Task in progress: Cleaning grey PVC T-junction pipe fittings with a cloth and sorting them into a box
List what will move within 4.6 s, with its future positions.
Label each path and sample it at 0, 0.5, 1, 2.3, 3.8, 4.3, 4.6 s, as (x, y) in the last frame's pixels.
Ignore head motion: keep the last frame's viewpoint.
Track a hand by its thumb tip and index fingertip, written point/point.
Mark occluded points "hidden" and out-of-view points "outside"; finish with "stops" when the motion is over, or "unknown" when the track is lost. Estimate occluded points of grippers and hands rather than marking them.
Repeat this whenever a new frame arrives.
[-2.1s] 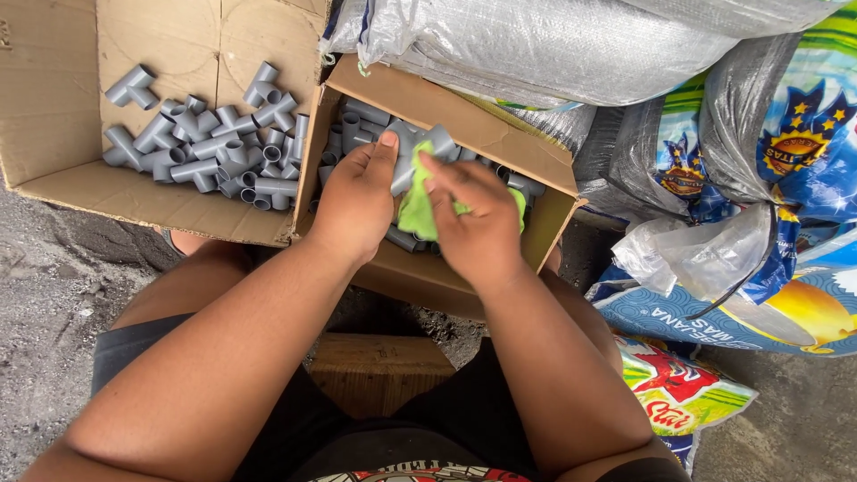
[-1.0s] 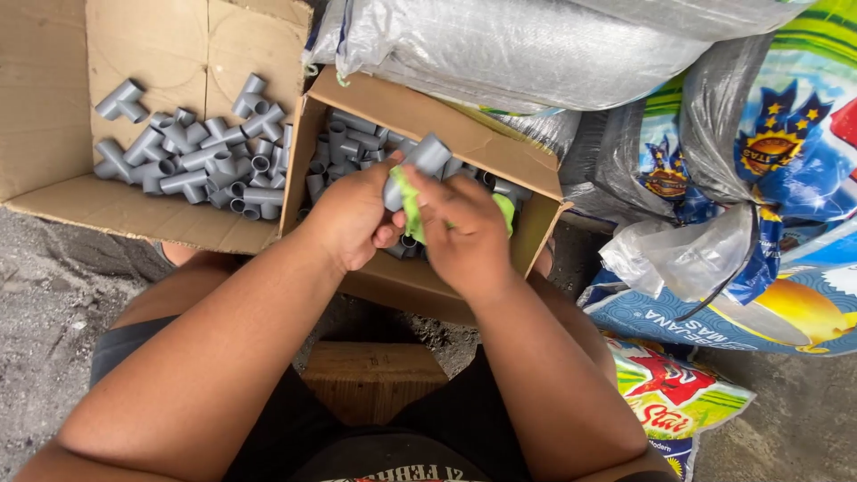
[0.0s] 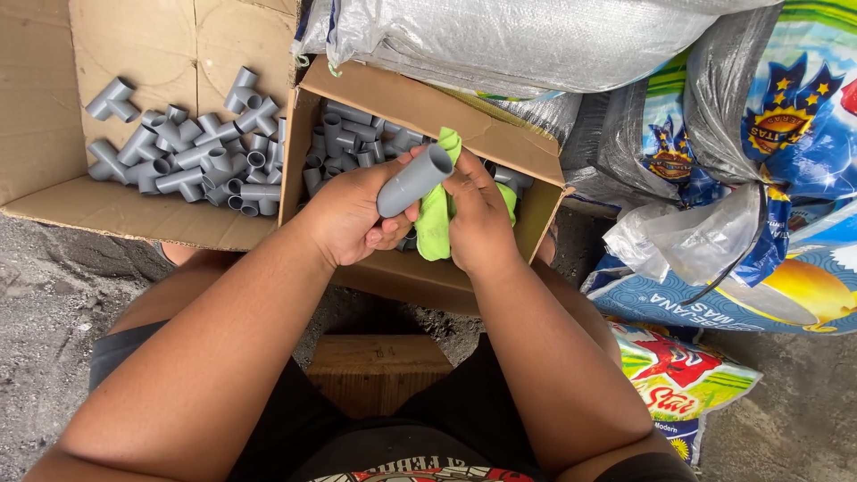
green cloth: (435, 214) (431, 215) (429, 195) (438, 187) (446, 180) (441, 181) (471, 213)
grey PVC T-fitting: (414, 181) (405, 162) (420, 149) (415, 163) (413, 155) (408, 149) (402, 137)
left hand: (415, 149)/(420, 209) (393, 138)/(412, 190) (403, 143)/(405, 177) (408, 184)/(419, 156) (412, 172)/(394, 144) (409, 160)/(387, 141) (382, 141)/(378, 154)
right hand: (450, 166)/(428, 166) (429, 165)/(421, 129) (409, 184)/(426, 170) (445, 158)/(445, 143) (426, 172)/(449, 147) (409, 179)/(443, 129) (390, 198)/(419, 130)

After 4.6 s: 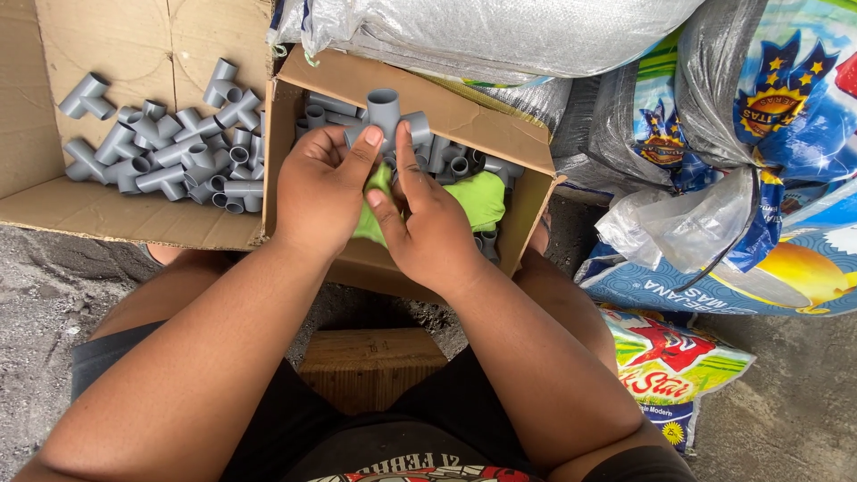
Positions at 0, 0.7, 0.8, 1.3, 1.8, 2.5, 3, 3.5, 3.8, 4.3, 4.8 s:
green cloth: (462, 204) (404, 220) (404, 220) (404, 220) (404, 220) (437, 211) (443, 211) (454, 180) (481, 191) (481, 196) (478, 200)
grey PVC T-fitting: (386, 127) (399, 142) (399, 148) (392, 175) (353, 185) (212, 177) (232, 159) (241, 152) stops
left hand: (364, 131)/(361, 145) (372, 134)/(385, 141) (371, 137)/(381, 134) (386, 182)/(370, 153) (309, 154)/(322, 192) (228, 167)/(212, 180) (232, 158)/(216, 166) (358, 183)/(356, 173) (391, 202)/(387, 173) (384, 207)/(383, 179) (400, 209)/(396, 174)
right hand: (374, 191)/(402, 120) (416, 150)/(415, 121) (424, 145)/(415, 139) (417, 130)/(403, 166) (359, 144)/(345, 167) (307, 237)/(321, 198) (335, 242)/(351, 245) (456, 172)/(444, 137) (487, 172)/(490, 136) (505, 178)/(516, 169) (502, 190)/(513, 181)

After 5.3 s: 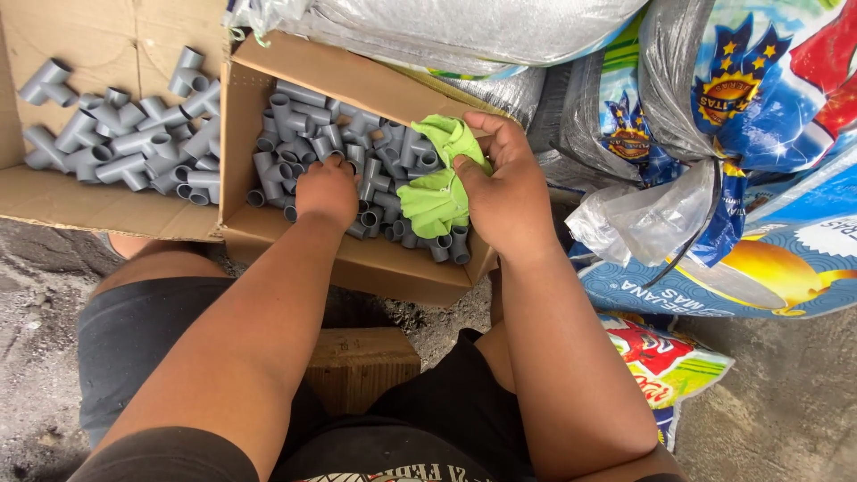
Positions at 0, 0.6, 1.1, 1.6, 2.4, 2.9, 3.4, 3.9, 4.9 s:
green cloth: (439, 181) (428, 188) (416, 150) (371, 117) (350, 129) (351, 143) (358, 135) (325, 134) (350, 154)
grey PVC T-fitting: (341, 165) (375, 210) (371, 144) (347, 108) (306, 122) (320, 113) (316, 127) (302, 134) (304, 134)
left hand: (356, 182)/(341, 176) (356, 190)/(365, 215) (335, 106)/(357, 133) (333, 101)/(328, 79) (275, 74)/(296, 65) (266, 75)/(299, 81) (293, 79)/(317, 77) (260, 79)/(324, 92) (263, 87)/(307, 84)
right hand: (460, 157)/(464, 117) (444, 153)/(438, 125) (433, 137)/(417, 110) (367, 129)/(360, 80) (338, 131)/(338, 79) (339, 140)/(354, 78) (347, 134)/(342, 89) (316, 154)/(298, 135) (339, 123)/(328, 125)

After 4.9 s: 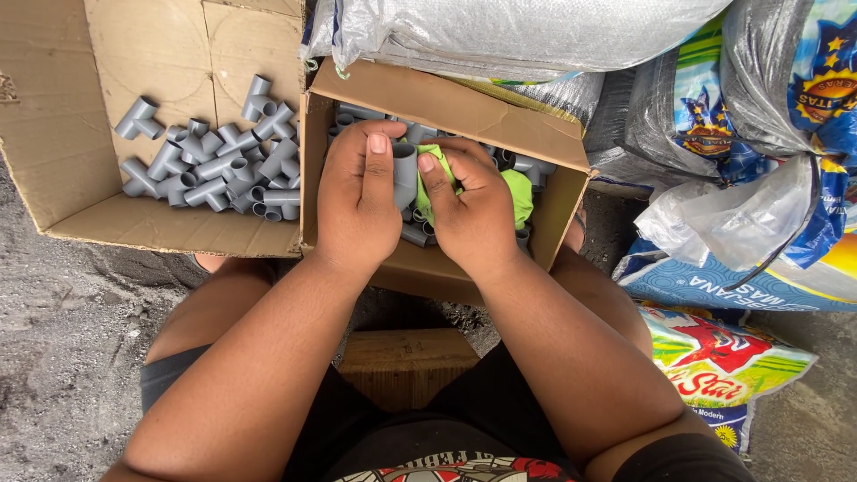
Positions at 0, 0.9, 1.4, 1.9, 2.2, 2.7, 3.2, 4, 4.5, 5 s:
green cloth: (431, 181) (462, 196) (451, 194) (419, 181) (407, 192) (419, 178) (417, 184) (424, 182) (414, 206) (399, 214)
grey PVC T-fitting: (403, 174) (381, 144) (387, 144) (386, 175) (401, 152) (391, 165) (389, 159) (400, 139) (390, 135) (373, 126)
left hand: (370, 137)/(403, 127) (344, 115)/(373, 111) (354, 108)/(366, 124) (385, 116)/(392, 140) (390, 133)/(392, 129) (395, 122)/(414, 130) (388, 120)/(396, 152) (383, 128)/(407, 142) (381, 132)/(391, 132) (361, 122)/(367, 124)
right hand: (427, 157)/(415, 157) (392, 225)/(369, 168) (377, 244)/(375, 170) (395, 214)/(419, 128) (388, 227)/(398, 153) (392, 211)/(423, 130) (397, 212)/(420, 132) (402, 214)/(428, 126) (406, 240)/(424, 140) (384, 250)/(384, 149)

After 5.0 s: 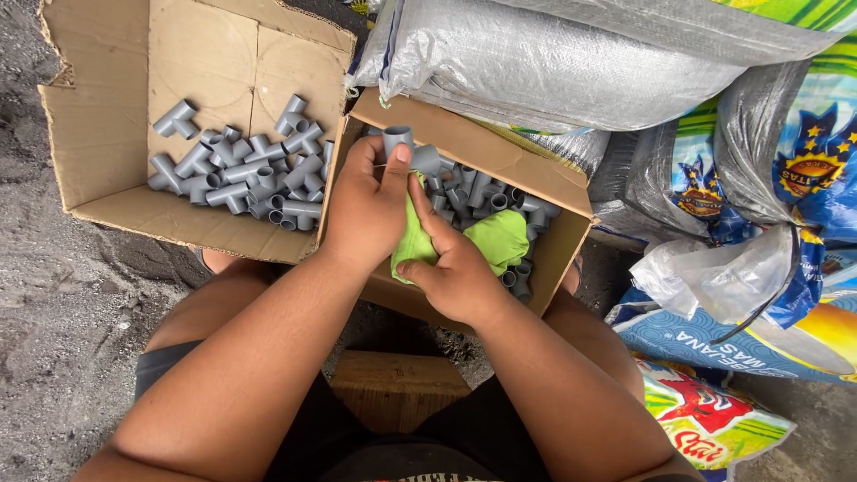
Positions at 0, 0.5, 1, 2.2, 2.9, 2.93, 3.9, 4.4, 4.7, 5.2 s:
green cloth: (420, 234) (432, 240) (446, 245) (452, 241) (445, 232) (446, 232) (468, 232) (444, 224) (449, 230) (455, 229)
grey PVC T-fitting: (407, 153) (407, 155) (436, 173) (437, 178) (423, 175) (424, 177) (440, 180) (416, 193) (430, 188) (440, 190)
left hand: (398, 147)/(401, 150) (380, 152)/(408, 152) (433, 178)/(430, 141) (436, 187)/(428, 155) (437, 180)/(418, 155) (439, 183)/(419, 159) (445, 183)/(442, 170) (432, 163)/(426, 173) (455, 187)/(432, 178) (425, 159)/(437, 184)
right hand: (401, 266)/(415, 174) (424, 239)/(429, 177) (435, 223)/(427, 183) (451, 213)/(439, 215) (425, 233)/(408, 218) (427, 231)/(411, 217) (450, 212)/(451, 189) (415, 241)/(450, 174) (415, 243)/(452, 177) (448, 221)/(444, 196)

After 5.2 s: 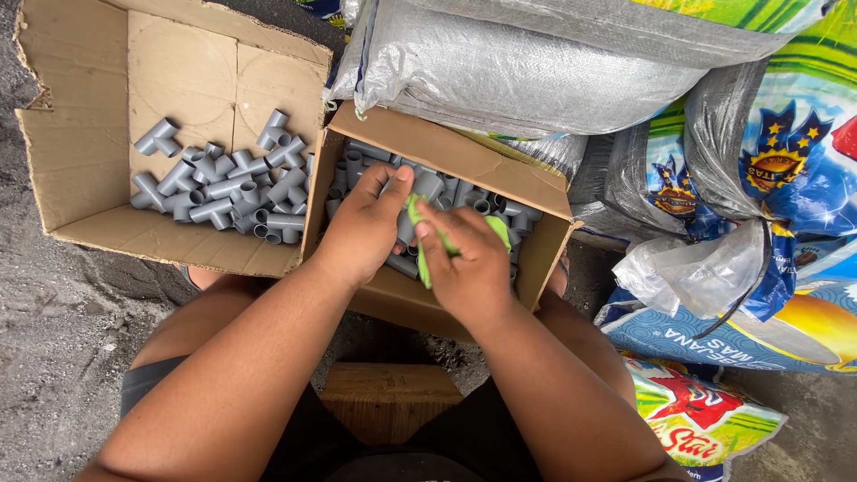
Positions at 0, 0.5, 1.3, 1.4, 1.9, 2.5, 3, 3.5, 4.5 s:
green cloth: (431, 236) (427, 240) (439, 223) (424, 244) (423, 244) (442, 227) (440, 237) (445, 229) (456, 229)
grey PVC T-fitting: (416, 198) (423, 196) (414, 203) (424, 193) (423, 200) (412, 215) (417, 221) (422, 197) (433, 193)
left hand: (399, 168)/(413, 192) (395, 170)/(414, 191) (397, 172)/(417, 182) (391, 172)/(412, 177) (400, 177)/(420, 184) (413, 187)/(422, 189) (430, 185)/(437, 205) (411, 172)/(424, 205) (428, 200)/(427, 176)
right hand: (424, 228)/(419, 204) (421, 242)/(409, 209) (439, 212)/(437, 188) (415, 232)/(410, 217) (411, 228)/(406, 221) (439, 213)/(435, 201) (440, 210)/(435, 198) (445, 214)/(439, 202) (466, 195)/(464, 182)

